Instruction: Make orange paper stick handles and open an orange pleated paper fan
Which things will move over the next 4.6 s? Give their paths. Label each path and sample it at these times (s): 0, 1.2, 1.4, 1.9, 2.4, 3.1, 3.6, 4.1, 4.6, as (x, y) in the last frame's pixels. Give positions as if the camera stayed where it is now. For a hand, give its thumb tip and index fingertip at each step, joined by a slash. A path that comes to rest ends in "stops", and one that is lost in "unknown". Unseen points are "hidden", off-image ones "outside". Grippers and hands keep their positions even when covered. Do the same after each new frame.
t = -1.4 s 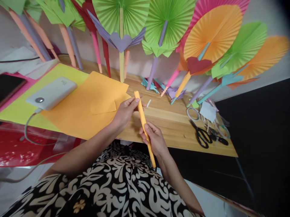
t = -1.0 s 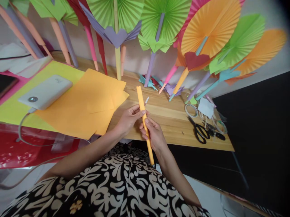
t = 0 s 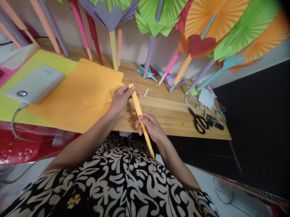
orange rolled paper stick: (141, 121) (145, 107) (147, 113) (148, 123) (146, 124) (147, 123) (150, 120) (149, 119) (146, 125)
left hand: (137, 85)/(136, 87) (147, 101)/(144, 100) (150, 106)/(146, 104) (142, 94)/(143, 94) (138, 89)/(141, 90) (140, 92)/(143, 93) (149, 113)/(152, 107) (150, 112)/(151, 107) (140, 92)/(141, 94)
right hand: (137, 115)/(132, 114) (151, 114)/(143, 112) (148, 111)/(142, 113) (146, 121)/(142, 125) (143, 124)/(142, 125) (143, 123)/(144, 125) (147, 119)/(146, 122) (150, 119)/(143, 121) (146, 123)/(142, 128)

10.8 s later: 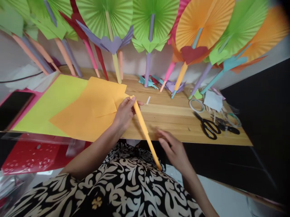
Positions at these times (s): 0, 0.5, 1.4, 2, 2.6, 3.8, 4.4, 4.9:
orange rolled paper stick: (146, 133) (144, 122) (151, 122) (164, 130) (151, 131) (147, 123) stops
small orange paper square: (106, 103) (106, 103) (106, 103) (101, 104) (137, 113) (210, 105) stops
large orange paper sheets: (91, 110) (91, 110) (91, 110) (91, 110) (91, 110) (94, 108) (96, 108) (96, 106)
left hand: (135, 96)/(134, 101) (128, 90)/(129, 93) (143, 110)/(146, 107) (103, 115)/(109, 107) (120, 122)/(129, 119) (98, 111)/(100, 104) (99, 106)/(98, 99) (100, 105)/(99, 96)
right hand: (161, 139)/(157, 132) (147, 137)/(143, 131) (146, 118)/(146, 123) (157, 117)/(155, 114) (147, 105)/(134, 105) (223, 92)/(234, 91) (179, 125)/(177, 119) (169, 127)/(165, 123)

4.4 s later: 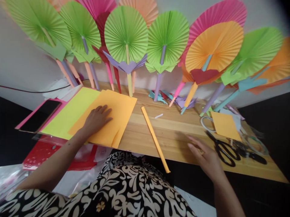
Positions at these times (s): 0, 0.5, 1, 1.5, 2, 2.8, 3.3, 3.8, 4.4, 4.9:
orange rolled paper stick: (155, 139) (155, 139) (155, 139) (155, 139) (155, 139) (155, 139) (154, 133) (153, 126) (147, 120) (152, 123)
large orange paper sheets: (108, 118) (108, 117) (107, 117) (107, 116) (105, 117) (102, 120) stops
small white strip: (159, 116) (159, 116) (159, 116) (159, 116) (159, 116) (159, 116) (159, 116) (159, 116) (155, 125) (191, 193)
left hand: (111, 117)/(110, 110) (112, 116)/(112, 107) (107, 138)/(113, 130) (111, 133)/(119, 132) (116, 129)/(122, 128) (119, 134)/(125, 128) (140, 132)/(143, 131) (151, 109)/(151, 111) (141, 102)/(146, 103) (147, 110)/(148, 109)
right hand: (189, 145)/(186, 137) (177, 145)/(174, 140) (169, 141)/(166, 136) (120, 152)/(114, 142) (120, 156)/(114, 144) (165, 151)/(161, 143) (162, 149)/(158, 137) (161, 137)/(157, 131) (161, 123)/(162, 127) (199, 196)/(201, 202)

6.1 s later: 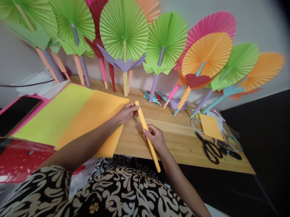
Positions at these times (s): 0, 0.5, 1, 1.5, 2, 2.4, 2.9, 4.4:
orange rolled paper stick: (147, 135) (147, 134) (145, 130) (147, 129) (147, 131) (144, 128) stops
white tape roll: (198, 125) (198, 125) (198, 125) (198, 125) (198, 125) (198, 125) (196, 123) (184, 124)
black scissors: (210, 149) (210, 149) (210, 149) (210, 149) (210, 149) (210, 149) (210, 149) (205, 139)
left hand: (141, 106)/(141, 106) (138, 101)/(139, 105) (134, 97)/(137, 100) (145, 116)/(146, 110) (140, 105)/(138, 107) (135, 102)/(135, 104) (137, 102)/(137, 104) (136, 103)/(138, 105)
right hand: (142, 129)/(144, 132) (140, 130)/(145, 130) (142, 130)/(141, 120) (145, 128)/(141, 120) (147, 128)/(141, 128) (162, 123)/(156, 122) (191, 122)/(193, 127) (208, 142)/(206, 137)

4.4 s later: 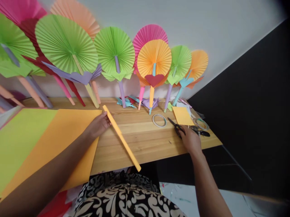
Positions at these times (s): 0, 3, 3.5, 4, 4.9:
orange rolled paper stick: (121, 137) (134, 125) (131, 125) (130, 128) (130, 129)
right hand: (181, 130)/(180, 126) (128, 115)/(123, 117) (128, 120)/(122, 117) (126, 125)/(120, 120) (124, 124)/(122, 125)

